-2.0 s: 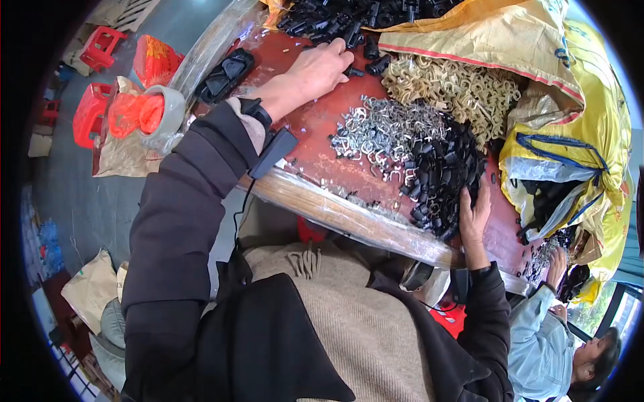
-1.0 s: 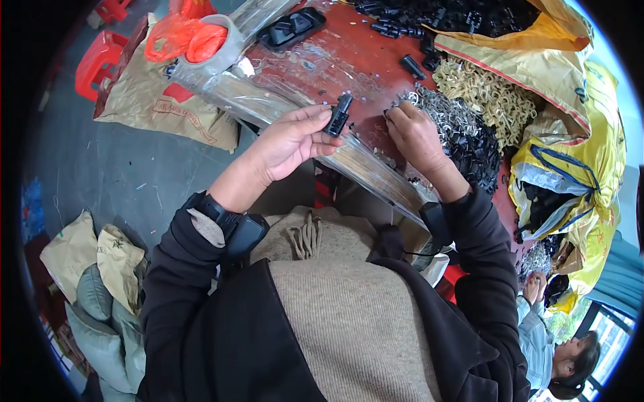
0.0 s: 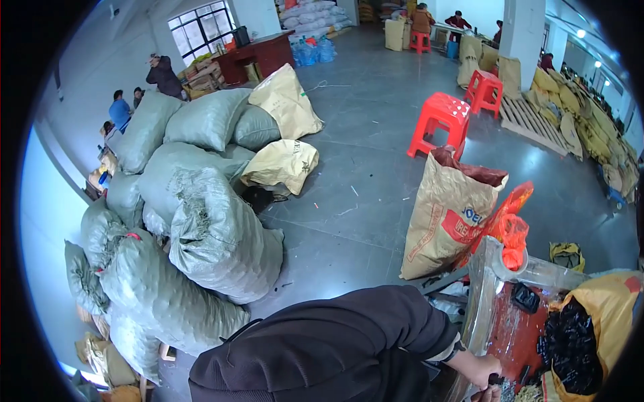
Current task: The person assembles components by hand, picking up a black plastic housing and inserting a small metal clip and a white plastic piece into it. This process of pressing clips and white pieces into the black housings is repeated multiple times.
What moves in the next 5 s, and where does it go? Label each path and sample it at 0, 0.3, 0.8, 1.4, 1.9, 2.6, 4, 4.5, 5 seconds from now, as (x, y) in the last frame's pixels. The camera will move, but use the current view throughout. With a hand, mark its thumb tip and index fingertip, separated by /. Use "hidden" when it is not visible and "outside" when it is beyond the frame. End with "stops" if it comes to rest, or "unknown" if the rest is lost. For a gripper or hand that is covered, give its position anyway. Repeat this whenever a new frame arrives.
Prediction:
black plastic housing: (496, 380) (493, 384) (490, 386) (485, 388) (463, 368) hidden (472, 385) (478, 383) (477, 384)
left hand: (481, 388)/(490, 379) (480, 390)/(487, 383) (491, 392)/(514, 374) (485, 399)/(481, 399) (454, 383)/(452, 380) unknown
right hand: (493, 388)/(486, 392) (486, 394)/(485, 392) (481, 397)/(485, 394) outside (482, 397)/(485, 395) (476, 398)/(478, 399) (477, 400)/(478, 393) (467, 401)/(466, 399) outside/(466, 401)

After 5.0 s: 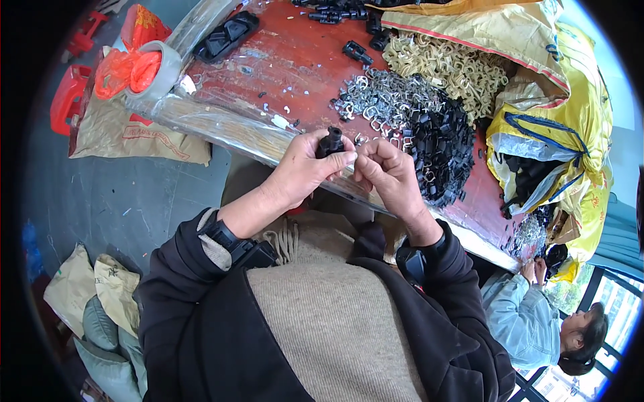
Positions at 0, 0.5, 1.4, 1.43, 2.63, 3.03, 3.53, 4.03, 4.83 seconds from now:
black plastic housing: (329, 143) (331, 138) (337, 118) (340, 118) hidden (351, 145) (363, 142) (374, 137) (382, 136)
small metal clip: (356, 154) (361, 148) (374, 141) (374, 141) hidden hidden hidden hidden hidden
left hand: (354, 152)/(351, 154) (356, 146)/(354, 149) (361, 130)/(361, 127) (361, 131)/(363, 128) (361, 166)/(371, 167) (347, 144)/(353, 147) (360, 136)/(363, 140) (370, 132)/(373, 136) (379, 129)/(378, 133)
right hand: (360, 156)/(358, 158) (366, 151)/(359, 156) (375, 149)/(374, 151) (375, 149)/(374, 151) (367, 176)/(366, 170) (399, 125)/(401, 115) (399, 121)/(405, 121) (394, 127)/(398, 123) (401, 128)/(405, 127)

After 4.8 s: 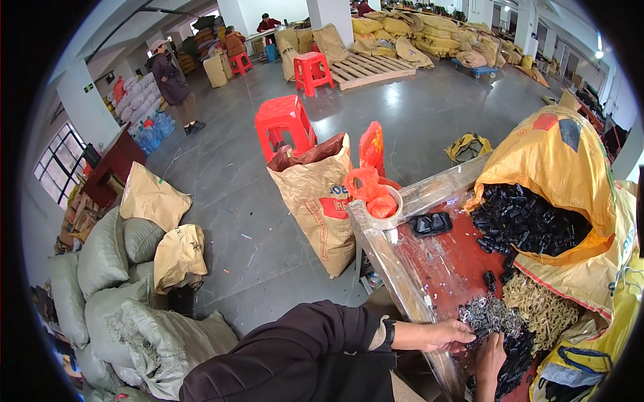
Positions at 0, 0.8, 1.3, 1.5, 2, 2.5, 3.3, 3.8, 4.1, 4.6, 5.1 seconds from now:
black plastic housing: (473, 341) (480, 343) (471, 340) (471, 339) (471, 339) (472, 339) (470, 337) (475, 339) (481, 350) (490, 362) (479, 355)
left hand: (474, 335)/(471, 338) (476, 341)/(476, 345) (468, 335)/(469, 338) (467, 335)/(468, 338) (468, 336)/(469, 338) (468, 335)/(470, 337) (467, 334)/(467, 337) (469, 336)/(473, 338) (476, 348)/(482, 349) (485, 358)/(488, 362) (475, 349)/(480, 355)
right hand: (485, 342)/(489, 342) (472, 357)/(472, 358) (482, 339)/(484, 338) (483, 338)/(486, 336) (483, 336)/(487, 334) (485, 344)/(486, 342) (481, 331)/(481, 327) (479, 340)/(479, 340) (479, 351)/(478, 352) (486, 366)/(489, 363) (472, 369)/(479, 365)

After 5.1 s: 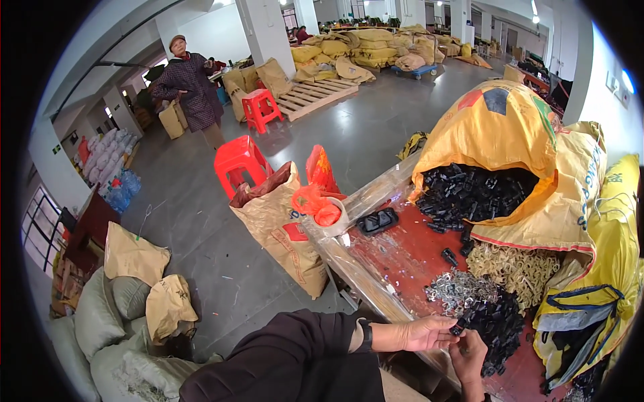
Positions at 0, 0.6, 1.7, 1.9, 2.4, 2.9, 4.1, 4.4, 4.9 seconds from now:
black plastic housing: (459, 326) (438, 303) (445, 306) (444, 308) (449, 314) (448, 324) (449, 331) (450, 331) (437, 339)
small metal clip: hidden hidden hidden hidden (451, 327) hidden (448, 336) (447, 343) hidden
left hand: (452, 321)/(460, 326) (427, 299)/(439, 303) (435, 307)/(443, 306) (435, 309)/(445, 310) (441, 312)/(450, 316) (442, 321)/(448, 322) (441, 326)/(446, 332) (442, 325)/(447, 331) (437, 329)/(442, 335)
right hand: (457, 341)/(462, 334) (442, 320)/(443, 320) (452, 320)/(450, 328) (451, 323)/(448, 330) (453, 329)/(453, 334) (454, 331)/(456, 336) (453, 340)/(457, 340) (453, 346)/(457, 344) (438, 352)/(438, 345)

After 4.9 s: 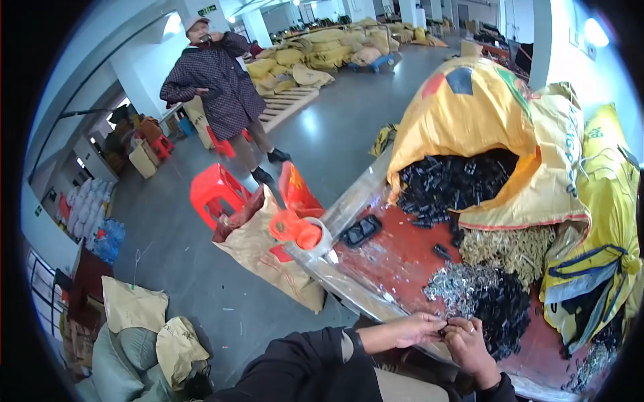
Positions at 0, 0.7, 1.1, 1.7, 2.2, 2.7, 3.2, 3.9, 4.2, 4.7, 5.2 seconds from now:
black plastic housing: (444, 330) (447, 322) (451, 324) (448, 323) (452, 322) (452, 322) (448, 328) (435, 298) (432, 290) (426, 290) (414, 287)
small metal clip: hidden hidden (452, 330) (451, 329) (450, 329) (450, 326) hidden hidden hidden (424, 296) (413, 293)
left hand: (441, 319)/(448, 324) (441, 317)/(448, 319) (442, 321)/(449, 322) (442, 319)/(449, 322) (443, 322)/(450, 322) (443, 321)/(449, 323) (442, 326)/(448, 328) (428, 302)/(433, 303) (424, 295)/(430, 297) (417, 293)/(425, 293) (405, 289)/(412, 288)
right hand: (448, 342)/(446, 336) (450, 336)/(451, 332) (456, 341)/(460, 338) (451, 336)/(453, 334) (457, 328)/(461, 326) (456, 328)/(461, 325) (450, 335)/(454, 329) (489, 326)/(496, 322) (497, 312)/(502, 312) (471, 277)/(476, 274) (474, 250)/(479, 248)

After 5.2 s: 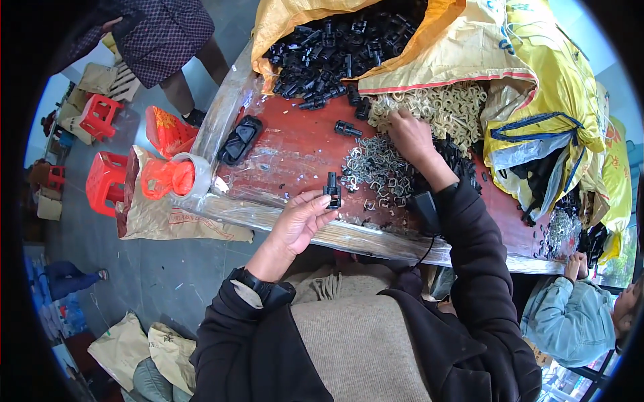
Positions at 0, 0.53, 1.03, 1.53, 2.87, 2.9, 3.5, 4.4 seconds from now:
black plastic housing: (332, 191) (347, 193) (357, 186) (360, 200) (360, 194) (360, 195) (370, 204) (359, 204)
small metal clip: (333, 199) hidden hidden hidden (361, 205) (362, 206) hidden hidden
off-white plastic piece: hidden (428, 128) (373, 198) (376, 211) (376, 199) (377, 201) (372, 215) (360, 211)
left hand: (322, 197)/(330, 194) (338, 202)/(347, 203) (348, 194)/(358, 190) (350, 202)/(362, 196) (351, 205)/(363, 193) (351, 204)/(363, 193) (358, 211)/(368, 205) (351, 206)/(361, 206)
right hand: (394, 127)/(398, 124) (421, 133)/(425, 133) (372, 196)/(371, 187) (376, 213)/(372, 209) (383, 201)/(376, 192) (384, 201)/(377, 192) (384, 210)/(382, 213) (410, 165)/(416, 160)

